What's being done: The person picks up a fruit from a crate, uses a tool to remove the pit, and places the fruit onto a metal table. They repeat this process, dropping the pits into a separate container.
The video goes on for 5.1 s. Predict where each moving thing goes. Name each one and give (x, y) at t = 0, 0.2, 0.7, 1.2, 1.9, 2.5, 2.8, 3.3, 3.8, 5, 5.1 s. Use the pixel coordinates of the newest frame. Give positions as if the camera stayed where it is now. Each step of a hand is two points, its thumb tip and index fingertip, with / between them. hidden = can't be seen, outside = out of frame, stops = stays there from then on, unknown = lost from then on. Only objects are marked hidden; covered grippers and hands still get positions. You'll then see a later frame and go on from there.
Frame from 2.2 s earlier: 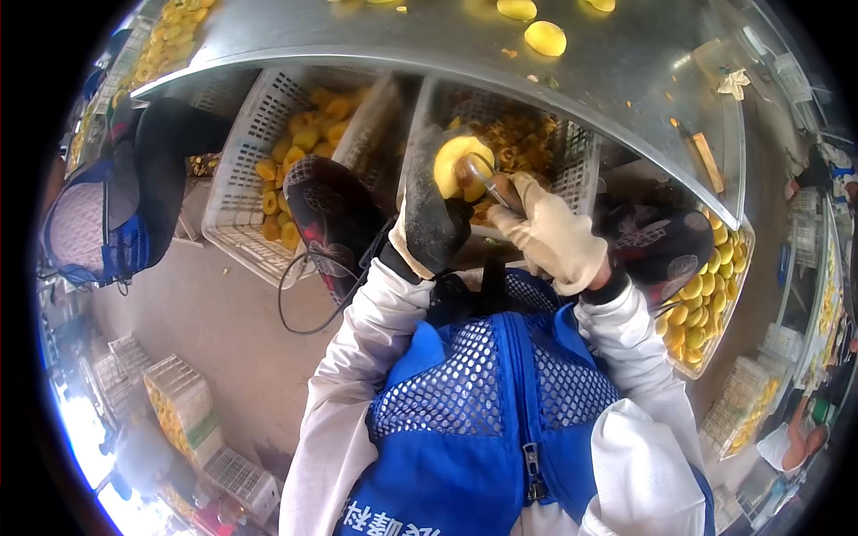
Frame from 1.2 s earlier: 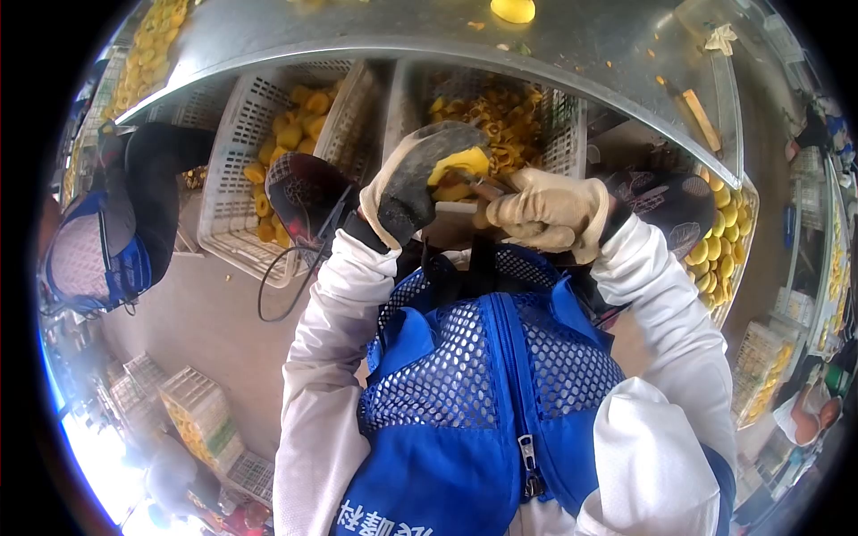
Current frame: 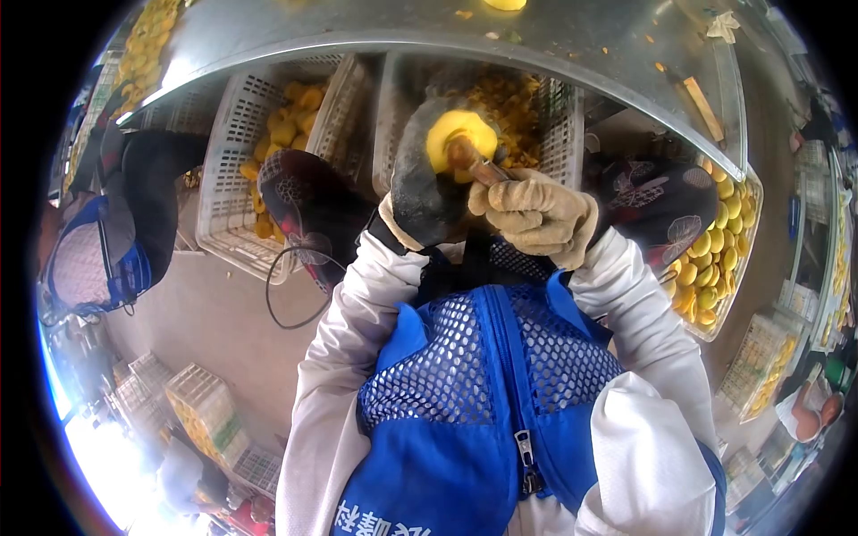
yellow peach half: (460, 142) (460, 137) (445, 137) (181, 187) hidden hidden hidden hidden hidden hidden hidden
dark-handled pitting knife: (483, 169) (475, 169) (484, 159) (510, 168) (489, 169) (482, 162) (480, 174) (499, 151) (700, 59) (691, 52) (699, 57)
left hand: (489, 156)/(460, 106) (455, 145)/(458, 102) (456, 134)/(445, 104) (158, 190)/(163, 169) (292, 136)/(281, 146) (324, 127)/(300, 122) (281, 175)/(270, 171) (230, 2)/outside outside outside outside
right hand: (502, 186)/(476, 202) (493, 186)/(471, 197) (501, 182)/(495, 155) (502, 185)/(504, 164) (466, 183)/(479, 170) (458, 174)/(470, 166) (458, 179)/(470, 165) (479, 153)/(489, 144) (697, 71)/(699, 63) (694, 58)/(702, 56) (699, 59)/(707, 58)

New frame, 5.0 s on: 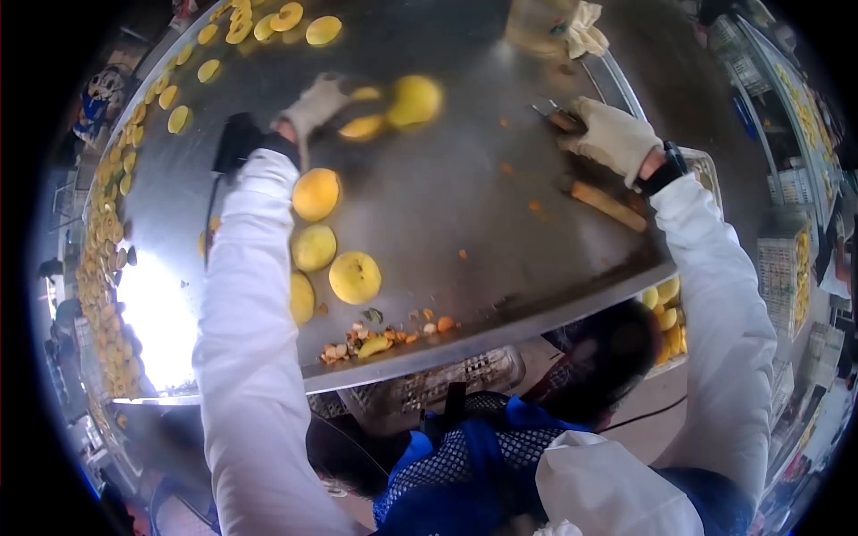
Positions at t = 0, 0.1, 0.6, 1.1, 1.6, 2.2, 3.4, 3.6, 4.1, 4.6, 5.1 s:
dark-handled pitting knife: (563, 121) (575, 130) (574, 159) stops
pitting tool with light wooden handle: (607, 205) (607, 205) (596, 192) (602, 212) (418, 477) (405, 460) (410, 458) (409, 457) (412, 451) (413, 465) (410, 463)
yellow peach half: (416, 100) (416, 100) (452, 90) (390, 260) (372, 453) (366, 445) (385, 437) (385, 437) (384, 443) (376, 455) (382, 440)
orange-yellow peach half: (362, 127) (403, 155) (439, 231) stops
greenish-yellow peach half: (365, 94) (411, 120) (483, 103) (444, 151) (394, 220) stops
left hand: (357, 105)/(371, 82) (409, 135)/(408, 103) (493, 117)/(483, 80) (436, 314)/(387, 255) (393, 472)/(364, 474) (382, 465)/(347, 465) (397, 455)/(382, 453) (396, 454)/(382, 453) (401, 460)/(374, 455) (413, 474)/(347, 478) (397, 454)/(366, 457)
right hand: (569, 139)/(579, 115) (575, 148)/(586, 123) (613, 212)/(613, 181) (616, 247)/(612, 202) (423, 514)/(418, 491) (405, 494)/(404, 466) (406, 495)/(412, 463) (407, 493)/(413, 460) (415, 485)/(414, 456) (418, 501)/(417, 475) (417, 497)/(416, 469)

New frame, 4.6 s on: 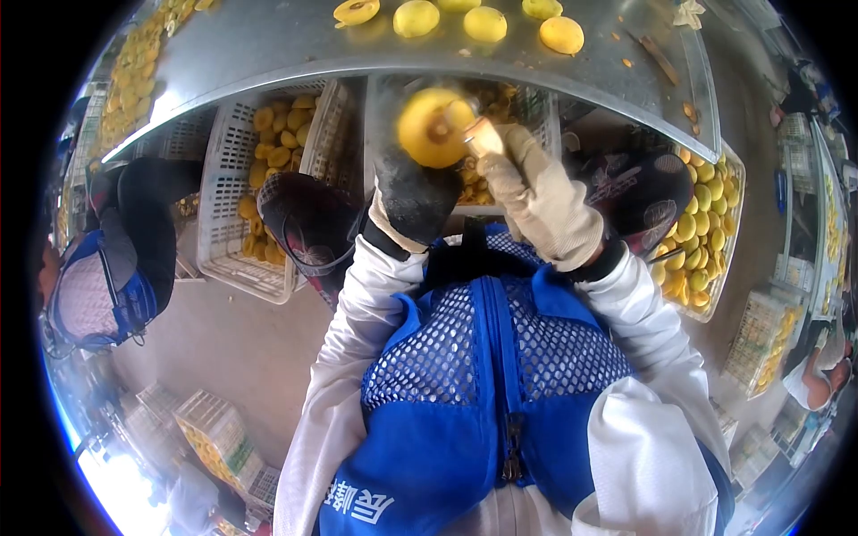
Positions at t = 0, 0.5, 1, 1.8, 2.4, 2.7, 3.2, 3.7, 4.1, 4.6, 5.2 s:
pitting tool with light wooden handle: (483, 139) (473, 146) (485, 156) (493, 176) (492, 180) (491, 179) (492, 191) (488, 171) (476, 148) (464, 158) (478, 143)
yellow peach half: (436, 127) (440, 133) (456, 141) (469, 156) (483, 154) (481, 159) (474, 158) (469, 155) (452, 159) (210, 212) hidden
left hand: (481, 144)/(423, 85) (462, 133)/(446, 95) (481, 143)/(456, 100) (462, 157)/(478, 112) (484, 149)/(508, 111) (481, 150)/(506, 116) (476, 163)/(487, 124) (472, 167)/(479, 128) (464, 171)/(453, 130) (204, 190)/(198, 178) (445, 141)/(458, 111)
right hand: (482, 159)/(487, 144) (476, 164)/(484, 144) (488, 171)/(495, 164) (492, 180)/(491, 172) (489, 193)/(479, 202) (491, 208)/(484, 189) (498, 180)/(489, 225) (490, 179)/(488, 187) (486, 173)/(489, 153) (466, 173)/(480, 164) (479, 163)/(486, 135)

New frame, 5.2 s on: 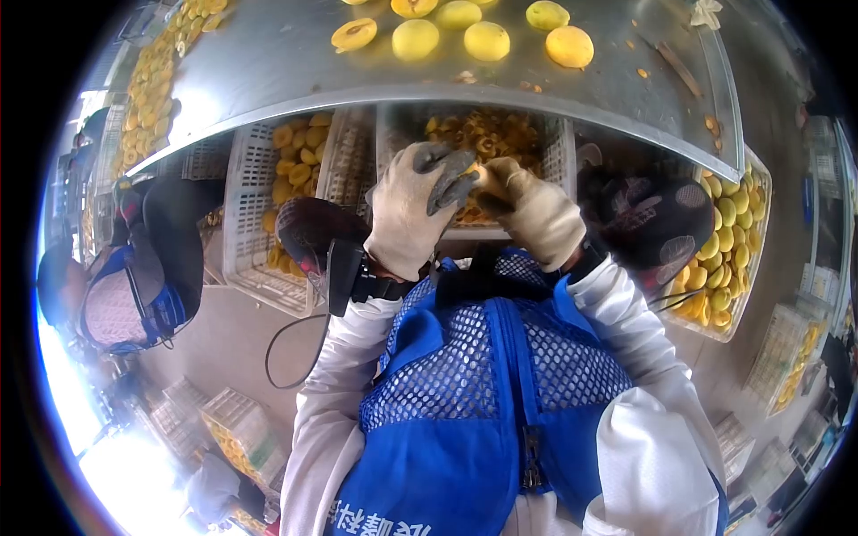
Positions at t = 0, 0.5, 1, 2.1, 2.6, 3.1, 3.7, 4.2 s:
pitting tool with light wooden handle: (481, 176) (515, 154) (513, 165) (490, 193) stops
yellow peach half with pit: (354, 33) (354, 33) (368, 33) (460, 172) (461, 177) (466, 175) (475, 176) (482, 176)
left hand: (443, 180)/(453, 149) (382, 90)/(370, 61) (373, 22)/(365, 17) (469, 179)/(460, 128) (478, 193)/(458, 133) (470, 186)/(468, 131) (474, 180)/(482, 140) (481, 182)/(493, 138)
right hand: (482, 197)/(490, 166) (512, 173)/(518, 143) (501, 182)/(516, 167) (480, 214)/(496, 192) (479, 221)/(486, 187) (489, 223)/(496, 190) (487, 235)/(494, 203) (497, 233)/(502, 202)

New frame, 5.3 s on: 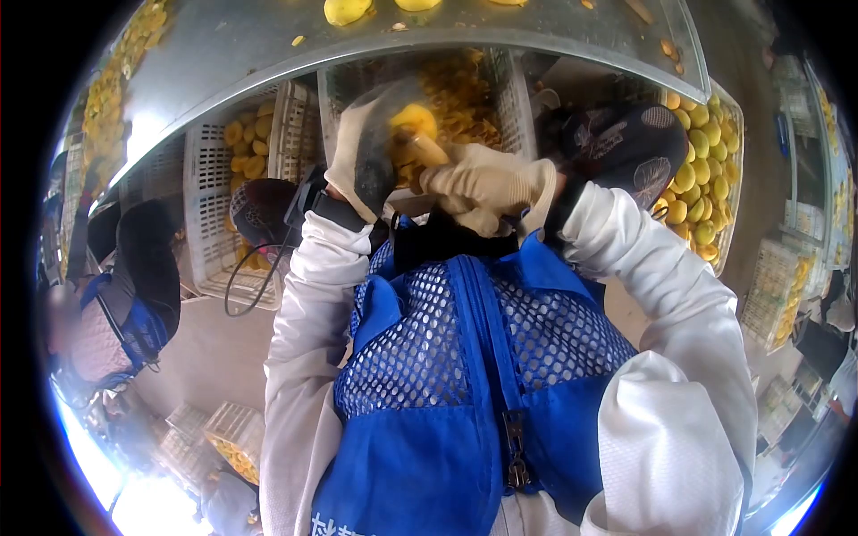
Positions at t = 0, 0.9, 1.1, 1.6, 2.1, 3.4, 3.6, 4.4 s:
pitting tool with light wooden handle: (429, 151) (424, 156) (422, 160) (401, 170) (426, 172) (424, 78) (426, 83) (419, 140)
yellow peach half with pit: (413, 127) (402, 144) (399, 147) (398, 152) (404, 160) (389, 120) (395, 127) (378, 138)
left hand: (419, 127)/(423, 89) (405, 147)/(416, 99) (416, 146)/(413, 113) (414, 156)/(396, 116) (433, 187)/(409, 126) (416, 156)/(380, 107) (395, 156)/(400, 115) (395, 134)/(374, 100)
right hand: (432, 190)/(436, 205) (438, 183)/(431, 195) (436, 170)/(414, 194) (412, 185)/(400, 211) (433, 201)/(453, 192) (408, 94)/(417, 105) (414, 98)/(419, 105) (414, 162)/(438, 147)

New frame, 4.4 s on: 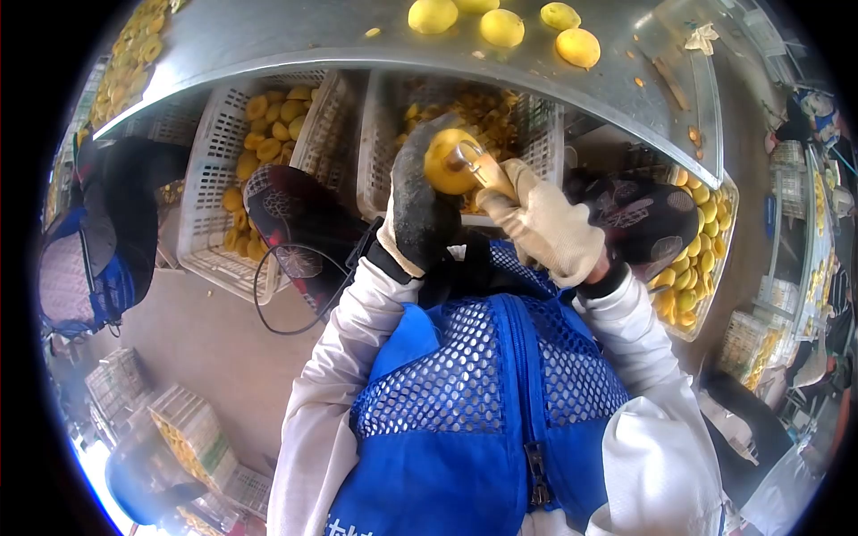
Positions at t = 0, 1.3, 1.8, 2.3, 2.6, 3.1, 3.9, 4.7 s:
pitting tool with light wooden handle: (489, 174) (485, 190) (483, 201) (486, 212) (492, 213) (499, 209) (500, 229) (486, 225)
yellow peach half with pit: (453, 161) (459, 174) (457, 184) (457, 193) (460, 197) (474, 183) (483, 198) (460, 198)
left hand: (471, 162)/(459, 122) (482, 197)/(455, 134) (478, 226)/(450, 144) (473, 219)/(454, 147) (476, 216)/(459, 158) (481, 193)/(478, 151) (480, 215)/(497, 167) (473, 225)/(458, 160)
right hand: (485, 194)/(501, 186) (478, 204)/(483, 209) (472, 218)/(477, 229) (484, 238)/(483, 223) (493, 236)/(494, 219) (508, 242)/(510, 235) (498, 261)/(507, 270) (477, 245)/(480, 237)

